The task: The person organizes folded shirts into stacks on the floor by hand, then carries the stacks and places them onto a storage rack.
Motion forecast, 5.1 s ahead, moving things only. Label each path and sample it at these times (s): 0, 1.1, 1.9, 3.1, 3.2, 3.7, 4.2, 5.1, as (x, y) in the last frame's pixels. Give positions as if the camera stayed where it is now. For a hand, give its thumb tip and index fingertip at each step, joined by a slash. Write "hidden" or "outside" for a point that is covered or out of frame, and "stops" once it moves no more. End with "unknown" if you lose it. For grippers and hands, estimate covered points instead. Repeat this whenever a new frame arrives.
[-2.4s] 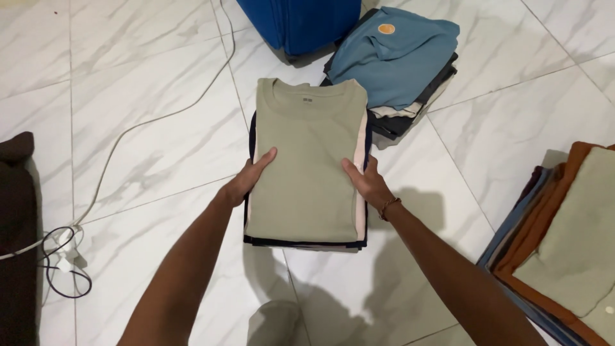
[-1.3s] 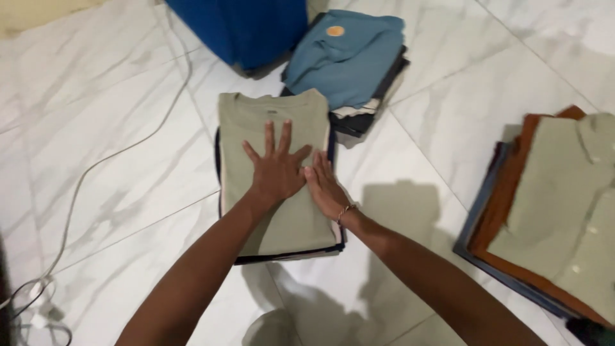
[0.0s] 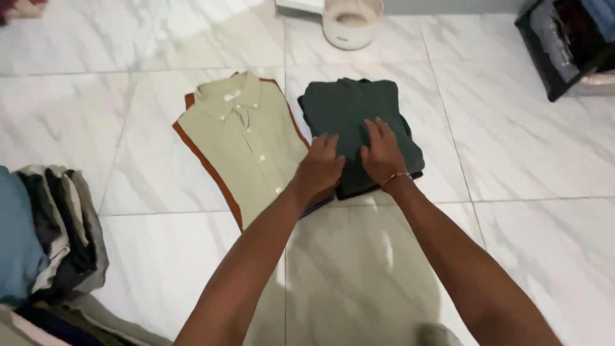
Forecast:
folded clothes stack with dark green top: (359, 135) (364, 124) (386, 121) outside outside outside outside outside
left hand: (340, 151)/(334, 129) (338, 121)/(324, 127) (361, 100)/(358, 116) outside outside outside outside outside
right hand: (363, 143)/(366, 115) (396, 121)/(405, 111) (419, 109)/(404, 120) outside outside outside outside outside

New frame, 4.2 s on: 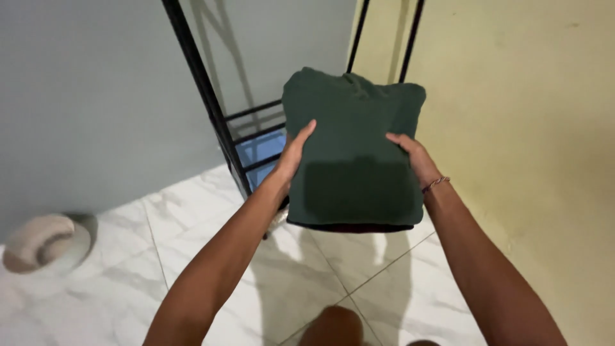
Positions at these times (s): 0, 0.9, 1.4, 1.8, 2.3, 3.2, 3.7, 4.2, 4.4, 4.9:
folded clothes stack with dark green top: (355, 152) (290, 95) (279, 81) (273, 86) (270, 95) (275, 103) (273, 101) (276, 90) (279, 83) (272, 80)
left hand: (314, 120)/(321, 119) (260, 83)/(257, 91) (242, 69)/(232, 82) (240, 79)/(224, 96) (230, 89)/(223, 105) (218, 85)/(215, 99) (217, 90)/(207, 102) (222, 68)/(207, 63) (249, 64)/(227, 61) (241, 77)/(220, 80)
right hand: (392, 131)/(380, 136) (318, 82)/(311, 87) (304, 70)/(300, 75) (290, 76)/(286, 87) (288, 80)/(295, 87) (295, 83)/(301, 89) (293, 86)/(295, 83) (298, 78)/(301, 81) (302, 63)/(306, 57) (305, 105)/(280, 92)

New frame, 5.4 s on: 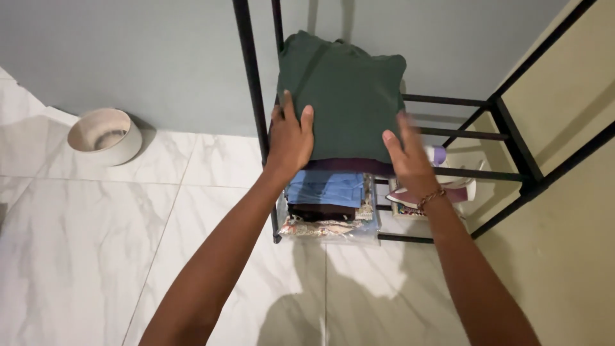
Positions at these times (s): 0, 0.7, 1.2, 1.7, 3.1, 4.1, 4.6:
left hand: (306, 110)/(283, 97) (344, 156)/(320, 108) (340, 172)/(325, 118) (339, 174)/(328, 117) (289, 168)/(285, 130) outside outside
right hand: (383, 131)/(398, 109) (321, 86)/(311, 70) (277, 81)/(281, 76) (296, 66)/(292, 59) (350, 174)/(335, 138) outside outside

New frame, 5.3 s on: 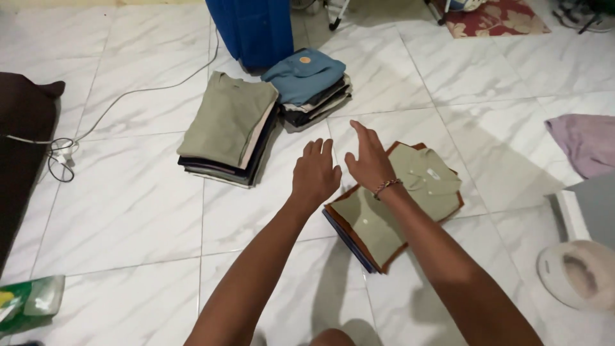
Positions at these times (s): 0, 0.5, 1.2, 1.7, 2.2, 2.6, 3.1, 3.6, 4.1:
folded clothes stack with blue top: (307, 85) (307, 85) (307, 85) (313, 68) (310, 71) (315, 81) (345, 120) (339, 109) (341, 109)
left hand: (336, 169)/(328, 140) (304, 131)/(297, 106) (310, 119)/(303, 104) (310, 112)/(298, 111) (310, 112)/(301, 112) (331, 122)/(323, 119) (351, 147)/(353, 151) (331, 95)/(332, 90) (332, 92)/(330, 83)
right hand: (350, 154)/(354, 120) (315, 118)/(323, 92) (322, 100)/(325, 112) (316, 83)/(322, 110) (313, 88)/(317, 107) (330, 100)/(332, 113) (365, 130)/(377, 133) (341, 90)/(345, 96) (340, 99)/(344, 85)

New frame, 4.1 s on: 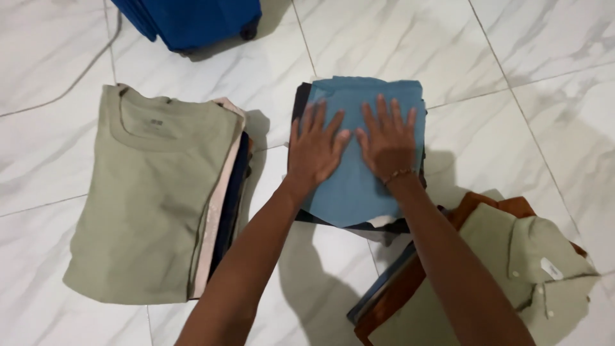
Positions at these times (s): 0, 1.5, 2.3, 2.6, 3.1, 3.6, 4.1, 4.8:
folded clothes stack with blue top: (359, 154) (331, 196) (449, 330) outside outside hidden hidden hidden
left hand: (343, 133)/(338, 108) (245, 171)/(277, 171) (341, 239)/(382, 233) outside outside unknown
right hand: (357, 134)/(364, 106) (412, 176)/(391, 172) outside/(554, 315) outside outside unknown

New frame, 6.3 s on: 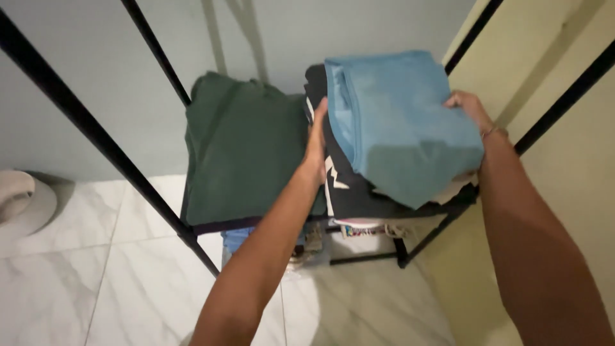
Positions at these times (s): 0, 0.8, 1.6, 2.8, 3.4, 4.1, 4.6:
folded clothes stack with dark green top: (250, 154) (250, 154) (250, 154) (250, 154) (251, 148) (252, 144) (259, 135)
left hand: (323, 98)/(346, 106) (348, 77)/(321, 45) (347, 83)/(343, 84) (280, 177)/(273, 141) (221, 111)/(199, 125) (206, 121)/(179, 132) (214, 118)/(186, 141)
right hand: (451, 96)/(442, 104) (400, 103)/(421, 69) (370, 124)/(383, 96) (315, 208)/(336, 153) (309, 190)/(309, 145) (311, 108)/(310, 98) (287, 99)/(306, 109)

